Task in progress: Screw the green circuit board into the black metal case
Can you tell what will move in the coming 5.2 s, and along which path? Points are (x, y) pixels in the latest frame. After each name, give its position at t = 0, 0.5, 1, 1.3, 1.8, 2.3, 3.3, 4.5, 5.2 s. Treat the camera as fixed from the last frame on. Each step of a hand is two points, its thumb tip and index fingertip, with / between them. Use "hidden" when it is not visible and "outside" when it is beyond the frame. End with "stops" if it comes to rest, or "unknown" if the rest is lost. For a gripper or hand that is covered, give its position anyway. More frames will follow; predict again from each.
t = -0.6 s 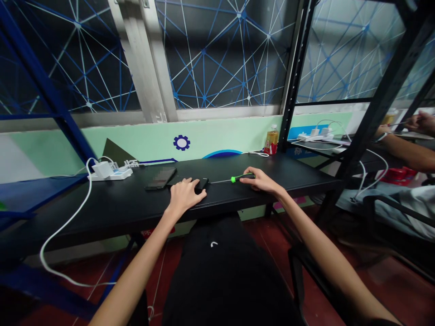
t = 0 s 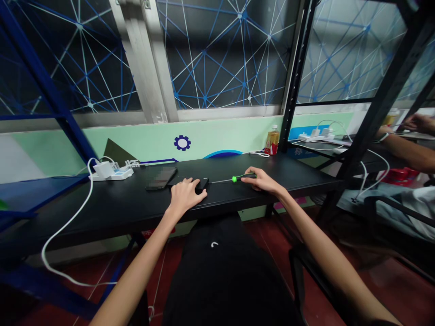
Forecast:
right hand: (241, 180)/(247, 177) (240, 179)/(247, 177) (242, 173)/(247, 179) (241, 179)/(243, 179) (240, 173)/(249, 185) (240, 172)/(246, 184) (240, 177)/(243, 173) stops

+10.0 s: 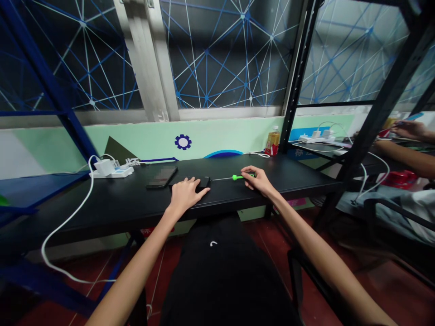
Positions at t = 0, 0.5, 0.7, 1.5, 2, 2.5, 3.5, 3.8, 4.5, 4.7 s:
left hand: (209, 188)/(200, 183) (209, 188)/(200, 183) (209, 188)/(200, 182) (209, 188)/(200, 182) (208, 184)/(201, 180) (205, 182)/(207, 184) (199, 190)/(197, 177) stops

